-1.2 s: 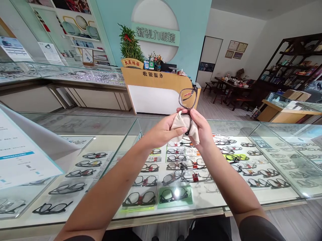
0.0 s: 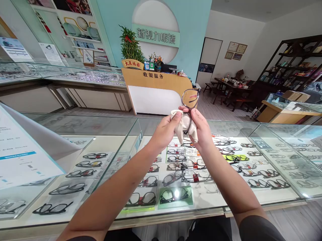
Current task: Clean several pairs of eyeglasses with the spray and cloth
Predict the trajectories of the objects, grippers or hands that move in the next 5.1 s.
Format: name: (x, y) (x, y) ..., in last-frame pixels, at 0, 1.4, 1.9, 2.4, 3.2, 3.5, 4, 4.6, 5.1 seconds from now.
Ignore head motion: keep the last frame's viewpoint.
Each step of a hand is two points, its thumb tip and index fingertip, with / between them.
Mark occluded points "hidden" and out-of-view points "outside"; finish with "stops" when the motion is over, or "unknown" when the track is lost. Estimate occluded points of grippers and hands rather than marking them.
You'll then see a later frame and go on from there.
grey-framed eyeglasses: (189, 110) (200, 114) (191, 118) (193, 119) (186, 126) (177, 111) (181, 113) (176, 107) (175, 106)
cream cleaning cloth: (183, 125) (149, 151) stops
left hand: (183, 110)/(185, 121) (228, 215)/(225, 221) unknown
right hand: (191, 108)/(186, 113) (204, 109)/(199, 118) (192, 114)/(190, 122) (195, 116)/(192, 126) (188, 120)/(184, 128) outside unknown

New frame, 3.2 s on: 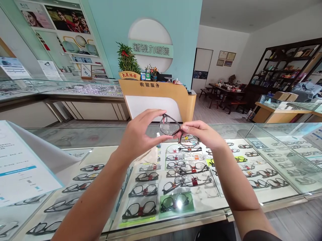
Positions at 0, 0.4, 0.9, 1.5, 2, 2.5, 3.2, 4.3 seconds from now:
grey-framed eyeglasses: (180, 131) (172, 118) (175, 119) (170, 114) (169, 114) (170, 111) stops
left hand: (174, 135)/(167, 112) (167, 124)/(155, 111) (170, 126)/(157, 111) (165, 122)/(148, 108) (164, 120)/(147, 108) (164, 119)/(150, 106) (162, 119)/(151, 103) (164, 120)/(153, 107)
right hand: (181, 125)/(179, 133) (125, 237)/(126, 234) unknown

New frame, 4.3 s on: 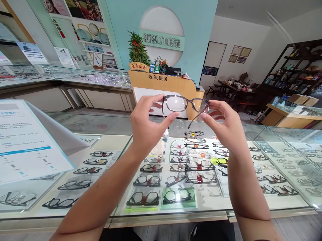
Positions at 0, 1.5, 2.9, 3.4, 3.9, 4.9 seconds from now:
left hand: (177, 112)/(167, 97) (178, 114)/(169, 100) (183, 116)/(171, 103) (184, 118)/(173, 103) (183, 117)/(171, 102) (179, 115)/(168, 101)
right hand: (201, 115)/(206, 104) (202, 115)/(208, 105) (201, 117)/(202, 109) (201, 117)/(203, 108) (201, 116)/(204, 108) (201, 116)/(206, 105)

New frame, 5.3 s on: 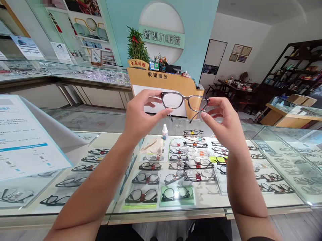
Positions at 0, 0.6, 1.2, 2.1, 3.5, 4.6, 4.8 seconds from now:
grey-framed eyeglasses: (185, 102) (185, 102) (185, 102) (186, 106) (182, 100) (177, 99) (176, 99)
left hand: (172, 110)/(164, 95) (171, 110)/(163, 98) (173, 110)/(163, 98) (181, 115)/(168, 102) (174, 112)/(160, 90) (171, 109)/(155, 89) (171, 108)/(152, 89)
right hand: (202, 114)/(207, 103) (203, 113)/(207, 102) (201, 114)/(206, 103) (198, 117)/(203, 107) (197, 114)/(207, 98) (193, 115)/(199, 96) (194, 112)/(198, 96)

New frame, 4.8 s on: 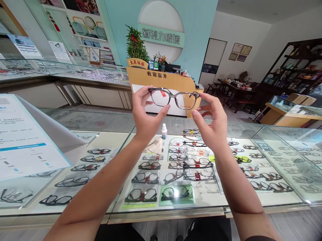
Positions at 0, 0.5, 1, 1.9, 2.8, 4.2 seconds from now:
grey-framed eyeglasses: (174, 98) (176, 101) (175, 101) (175, 101) (179, 102) (180, 113)
left hand: (170, 107)/(150, 88) (175, 113)/(148, 92) (174, 110)/(151, 89) (172, 111)/(153, 91) (176, 114)/(158, 90) (181, 127)/(179, 97)
right hand: (193, 111)/(197, 95) (199, 105)/(198, 94) (200, 106)/(200, 95) (204, 105)/(204, 101) (207, 104)/(203, 103) (188, 122)/(187, 125)

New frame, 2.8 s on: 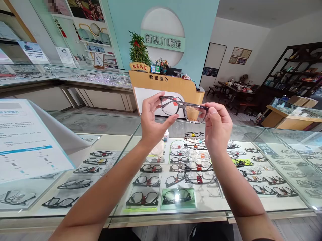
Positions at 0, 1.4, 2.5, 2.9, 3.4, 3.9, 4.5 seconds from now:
grey-framed eyeglasses: (184, 108) (184, 118) (234, 179) stops
left hand: (179, 118)/(162, 95) (184, 131)/(182, 102) (171, 124)/(168, 101) (168, 118)/(168, 100) (169, 118)/(169, 100) (169, 119)/(171, 102) (170, 118)/(171, 104)
right hand: (209, 108)/(205, 107) (190, 126)/(189, 128) (250, 188)/(249, 187) (245, 178)/(243, 177) (244, 175)/(241, 174) (245, 177)/(239, 178) (248, 169)/(249, 175)

